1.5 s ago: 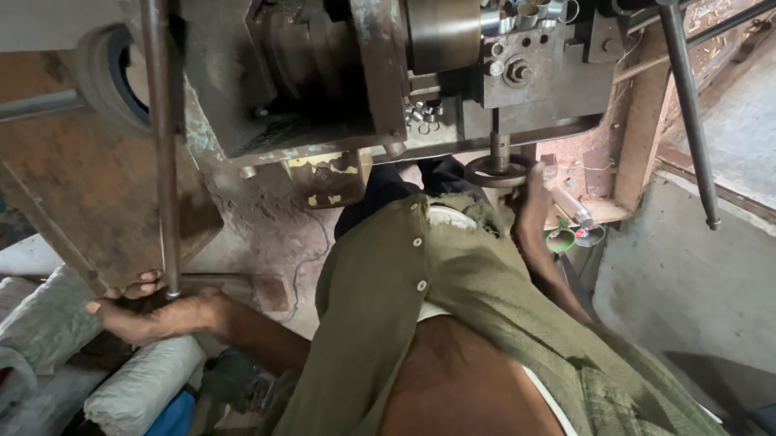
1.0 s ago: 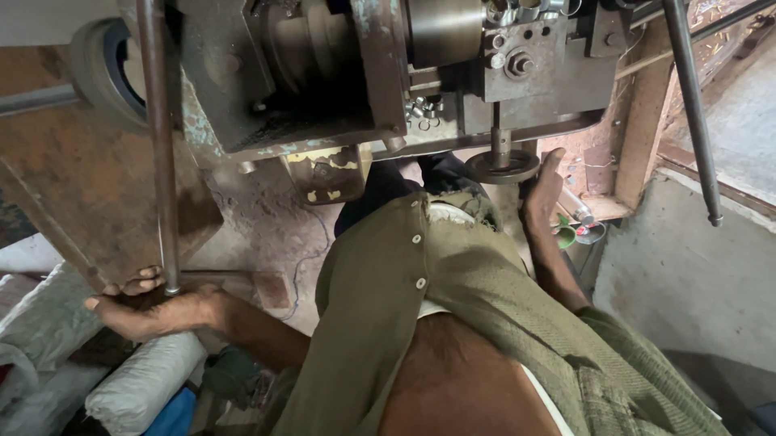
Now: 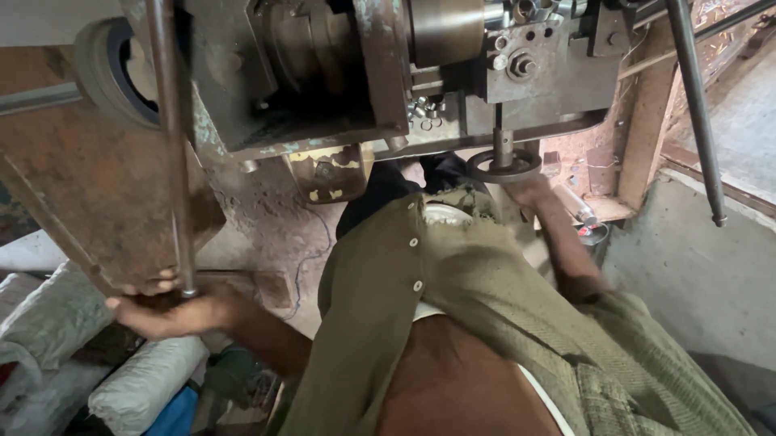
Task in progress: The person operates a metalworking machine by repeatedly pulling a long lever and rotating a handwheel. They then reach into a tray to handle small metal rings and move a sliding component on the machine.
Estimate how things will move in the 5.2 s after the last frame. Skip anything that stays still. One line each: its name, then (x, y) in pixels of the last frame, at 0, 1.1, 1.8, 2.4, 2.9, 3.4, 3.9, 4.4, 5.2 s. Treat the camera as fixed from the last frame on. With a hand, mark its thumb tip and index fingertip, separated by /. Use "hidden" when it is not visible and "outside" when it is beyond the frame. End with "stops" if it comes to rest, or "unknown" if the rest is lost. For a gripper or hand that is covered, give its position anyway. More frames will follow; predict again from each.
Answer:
long metal lever with red cloth: (175, 142) (159, 138) (163, 138) (162, 138) (163, 136) (156, 138) (157, 140) (171, 141) (192, 136)
left hand: (159, 273)/(113, 305) (95, 315)/(124, 287) (93, 305)/(124, 291) (91, 308)/(119, 290) (91, 309)/(119, 286) (88, 310)/(117, 288) (86, 306)/(115, 287) (144, 298)/(106, 297) (149, 304)/(148, 285)
right hand: (495, 178)/(485, 159) (561, 152)/(520, 172) (515, 184)/(509, 184) (502, 164)/(486, 166) (522, 171)/(500, 177) (562, 153)/(519, 172) (488, 169)/(490, 165) (503, 165)/(482, 158) (479, 180)/(480, 178)

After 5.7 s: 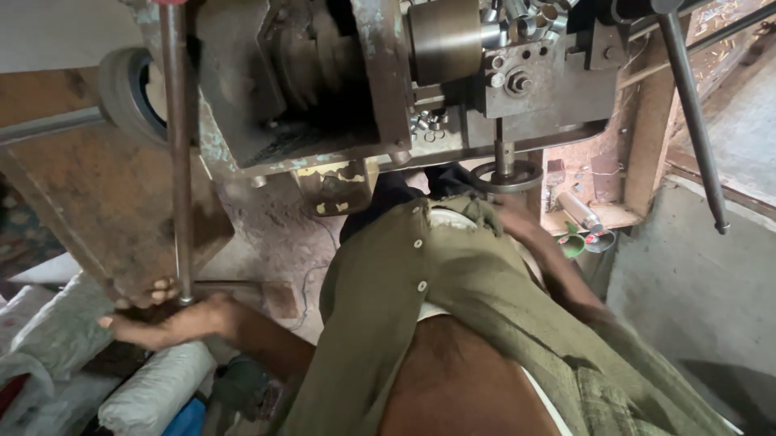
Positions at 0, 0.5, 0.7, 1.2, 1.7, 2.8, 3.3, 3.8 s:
right hand: (490, 202)/(487, 204) (499, 188)/(493, 192) (552, 170)/(517, 183) (562, 162)/(525, 185) (484, 185)/(489, 177) (486, 190)/(490, 174) (562, 167)/(520, 176) (517, 182)/(502, 190)

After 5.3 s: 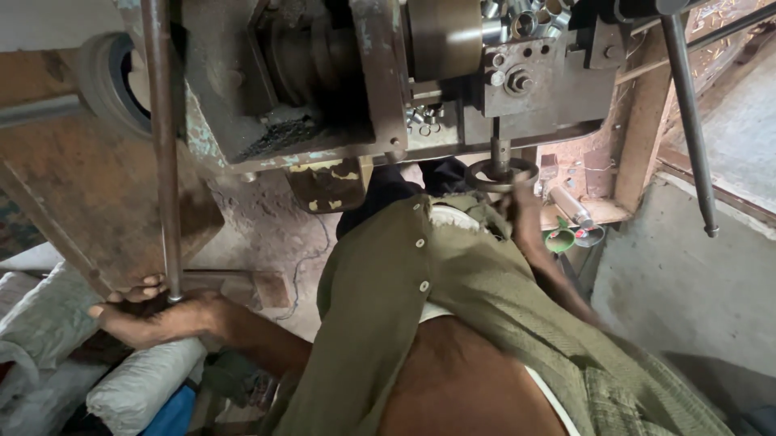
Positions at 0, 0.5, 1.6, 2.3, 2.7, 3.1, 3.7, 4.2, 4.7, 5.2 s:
left hand: (96, 317)/(124, 297) (100, 316)/(128, 299) (149, 315)/(122, 301) (96, 318)/(125, 299) (98, 319)/(126, 299) (100, 320)/(129, 302) (107, 324)/(130, 296) (151, 306)/(106, 309) (95, 321)/(131, 301) (106, 325)/(131, 297)
right hand: (519, 178)/(500, 177) (564, 160)/(520, 173) (497, 184)/(489, 173) (501, 185)/(487, 180) (563, 165)/(522, 175) (563, 160)/(523, 171) (519, 190)/(512, 189) (488, 181)/(484, 173) (480, 186)/(488, 170) (563, 160)/(520, 172)

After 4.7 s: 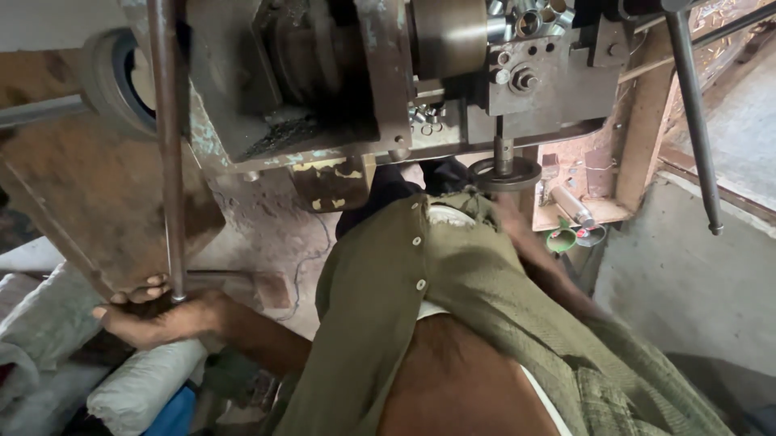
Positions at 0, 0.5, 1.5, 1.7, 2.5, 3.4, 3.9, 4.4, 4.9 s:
long metal lever with red cloth: (171, 145) (169, 144) (170, 147) (178, 149) (164, 144) (166, 144) (164, 143) (190, 149) (194, 161)
round metal handwheel: (504, 173) (506, 171) (502, 170) (499, 172) (502, 174) (502, 173) (501, 166) (502, 188) (501, 195)
left hand: (97, 320)/(132, 300) (107, 324)/(132, 296) (126, 317)/(103, 299) (158, 306)/(123, 316) (96, 313)/(125, 293) (96, 313)/(130, 295) (125, 319)/(114, 293) (134, 315)/(125, 301) (106, 327)/(132, 302)
right hand: (481, 184)/(489, 168) (565, 158)/(522, 171) (497, 199)/(494, 196) (487, 183)/(480, 174) (500, 180)/(490, 178) (494, 184)/(490, 187) (481, 184)/(481, 179) (496, 208)/(491, 209) (529, 191)/(507, 197)

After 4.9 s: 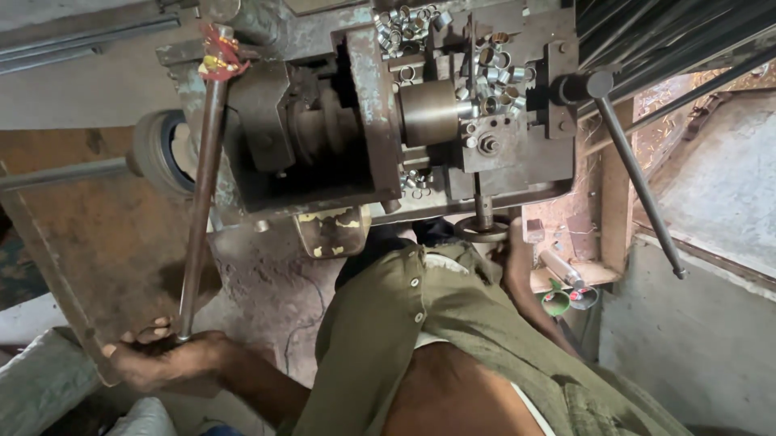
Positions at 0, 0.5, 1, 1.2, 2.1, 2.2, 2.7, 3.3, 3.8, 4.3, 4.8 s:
long metal lever with red cloth: (202, 197) (198, 185) (191, 168) (191, 172) (191, 177) (193, 178) (190, 175) (191, 176) (196, 170) (181, 174) (187, 170)
round metal handwheel: (486, 229) (493, 214) (493, 202) (495, 199) (493, 202) (495, 200) (493, 203) (491, 204) (490, 200) (489, 194) (490, 201)
left hand: (106, 354)/(133, 331) (111, 348)/(135, 322) (105, 331)/(125, 307) (157, 315)/(114, 323) (103, 337)/(129, 317) (103, 338)/(132, 316) (104, 336)/(134, 319) (96, 335)/(131, 321) (135, 316)/(124, 321) (93, 337)/(117, 321) (102, 335)/(127, 315)
right hand: (511, 224)/(492, 231) (544, 201)/(526, 203) (484, 206)/(482, 198) (511, 218)/(501, 218) (490, 204)/(487, 201) (490, 207)/(484, 209) (550, 190)/(517, 201) (479, 214)/(476, 200) (474, 213)/(468, 209) (493, 216)/(486, 210) (528, 199)/(502, 202)

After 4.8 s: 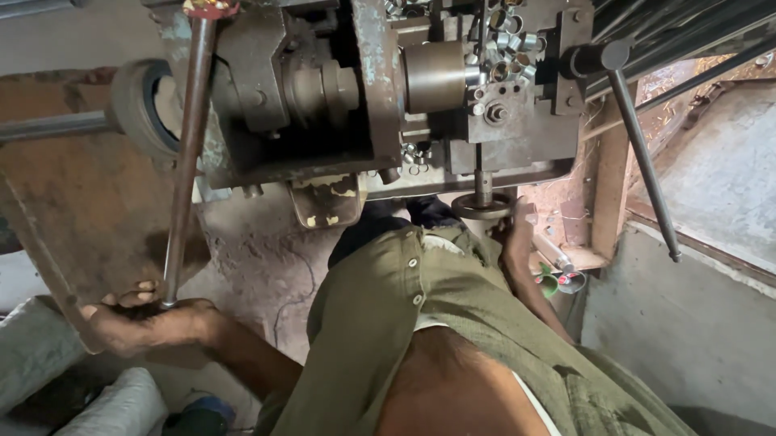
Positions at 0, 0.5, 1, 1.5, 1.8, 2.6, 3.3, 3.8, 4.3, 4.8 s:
left hand: (90, 314)/(117, 296) (91, 313)/(117, 295) (91, 305)/(107, 292) (154, 305)/(116, 303) (116, 310)/(106, 291) (91, 310)/(123, 296) (89, 310)/(117, 296) (117, 319)/(117, 298) (88, 314)/(126, 300) (90, 312)/(129, 298)
right hand: (520, 203)/(494, 206) (541, 195)/(510, 223) (467, 213)/(461, 202) (473, 212)/(473, 211) (466, 228)/(461, 225) (531, 197)/(505, 211) (479, 214)/(475, 215) (459, 216)/(463, 212) (478, 216)/(471, 202) (531, 196)/(500, 203)

